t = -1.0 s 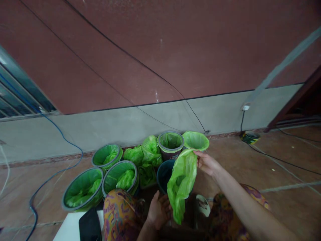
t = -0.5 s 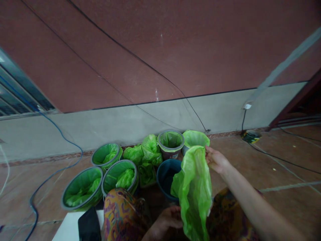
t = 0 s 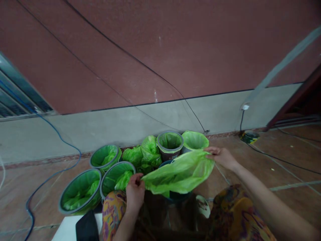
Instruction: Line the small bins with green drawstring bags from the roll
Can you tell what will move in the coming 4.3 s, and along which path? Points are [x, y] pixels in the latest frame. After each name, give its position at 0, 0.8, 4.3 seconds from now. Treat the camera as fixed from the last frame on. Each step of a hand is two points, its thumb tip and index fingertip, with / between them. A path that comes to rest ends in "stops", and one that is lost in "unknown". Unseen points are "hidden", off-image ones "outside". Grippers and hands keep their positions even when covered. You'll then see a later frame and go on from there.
green drawstring bag: [178, 174] [180, 135] [176, 160]
left hand: [143, 182]/[143, 176] [117, 155]/[115, 146] [143, 167]/[141, 167]

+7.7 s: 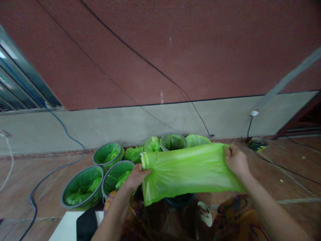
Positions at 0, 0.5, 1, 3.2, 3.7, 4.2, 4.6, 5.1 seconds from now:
green drawstring bag: [190, 172] [185, 168] [180, 171] [173, 167] [169, 168] [167, 181] [180, 176] [178, 177]
left hand: [154, 173]/[155, 170] [147, 165]/[149, 162] [148, 164]/[147, 164] [139, 163]/[140, 162] [135, 165]/[136, 164] [154, 173]/[155, 171] [183, 182]/[179, 176] [173, 174]/[175, 175]
right hand: [225, 148]/[225, 152] [213, 152]/[210, 152] [213, 172]/[212, 168] unknown

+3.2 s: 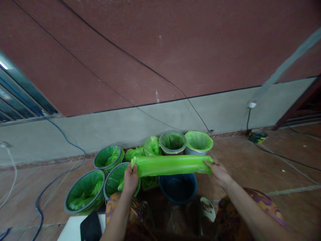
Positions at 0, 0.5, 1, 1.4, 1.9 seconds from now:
green drawstring bag: [172, 165] [168, 167] [167, 180] [180, 174] [179, 175]
left hand: [137, 164]/[138, 163] [134, 166]/[135, 165] [154, 173]/[155, 171] [183, 180]/[180, 174] [173, 172]/[175, 173]

